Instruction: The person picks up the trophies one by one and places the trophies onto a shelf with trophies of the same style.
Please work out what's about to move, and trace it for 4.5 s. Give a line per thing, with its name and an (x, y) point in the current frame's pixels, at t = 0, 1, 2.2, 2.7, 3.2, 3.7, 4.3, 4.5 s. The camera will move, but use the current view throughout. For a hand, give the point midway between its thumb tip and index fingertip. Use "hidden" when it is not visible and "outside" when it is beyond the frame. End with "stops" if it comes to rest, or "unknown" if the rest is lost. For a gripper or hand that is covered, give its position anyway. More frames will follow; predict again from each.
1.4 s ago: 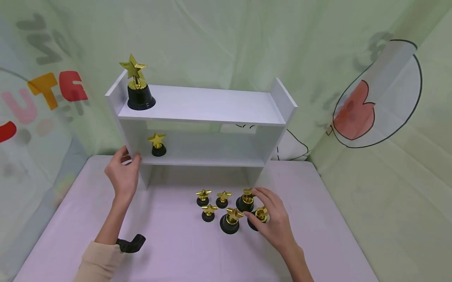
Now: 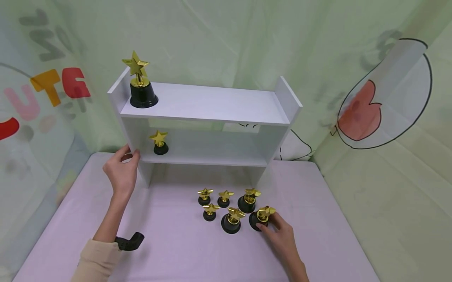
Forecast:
large gold star trophy with black base: (261, 217) (263, 213) (248, 201) (233, 192) (219, 178) (203, 158) (190, 130) (186, 121)
right hand: (271, 218) (272, 215) (258, 203) (245, 195) (229, 182) (213, 163) (200, 135) (195, 126)

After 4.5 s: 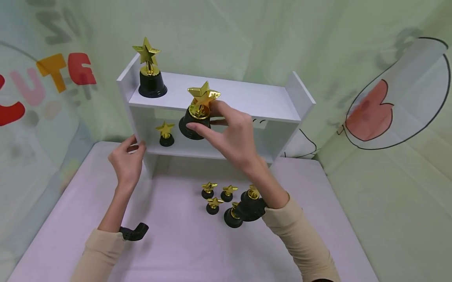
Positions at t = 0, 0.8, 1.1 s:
large gold star trophy with black base: (198, 113) (188, 79) (186, 79)
right hand: (207, 118) (197, 82) (194, 80)

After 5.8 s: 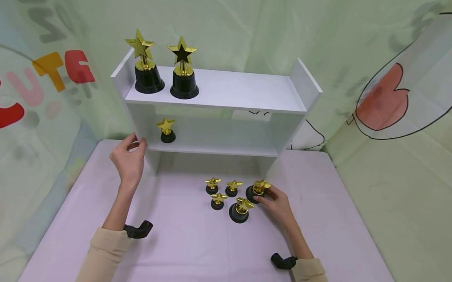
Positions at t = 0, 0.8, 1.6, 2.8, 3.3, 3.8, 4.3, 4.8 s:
large gold star trophy with black base: (257, 191) (261, 191) (262, 184) (246, 147) (244, 126) (237, 108) (231, 88) (226, 78)
right hand: (267, 191) (271, 189) (273, 184) (258, 150) (254, 131) (246, 113) (239, 94) (234, 84)

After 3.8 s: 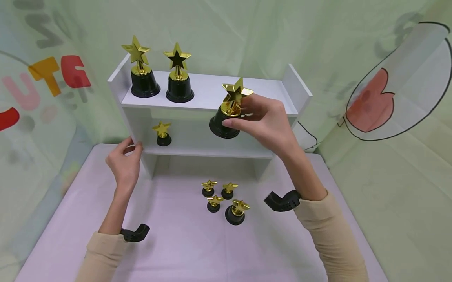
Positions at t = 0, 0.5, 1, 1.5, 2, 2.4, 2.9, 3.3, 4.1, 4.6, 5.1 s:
large gold star trophy with black base: (230, 110) (224, 92) (220, 83) (218, 80) stops
right hand: (239, 115) (232, 97) (228, 88) (226, 83) (226, 83) (244, 81) (259, 97) (263, 123) (261, 168) (255, 184) (252, 195)

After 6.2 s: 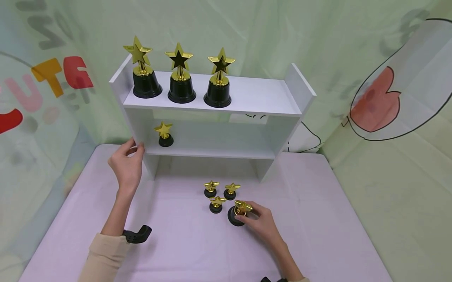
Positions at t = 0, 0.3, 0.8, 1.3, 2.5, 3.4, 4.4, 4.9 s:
large gold star trophy with black base: (239, 213) (239, 213) (239, 213) (241, 214) (252, 196) (258, 165) (267, 111) (265, 90)
right hand: (248, 210) (248, 212) (248, 213) (250, 213) (262, 194) (269, 166) (276, 116) (273, 94)

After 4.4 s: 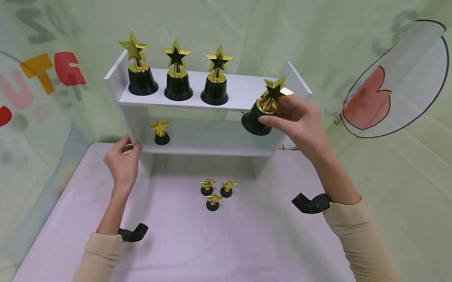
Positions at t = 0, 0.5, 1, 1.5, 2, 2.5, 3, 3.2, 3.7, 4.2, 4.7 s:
large gold star trophy with black base: (264, 108) (262, 88) (258, 82) stops
right hand: (273, 114) (270, 92) (265, 84) (265, 83) (283, 84) (285, 117) (267, 150) (259, 159) (246, 178) (240, 184) (238, 186)

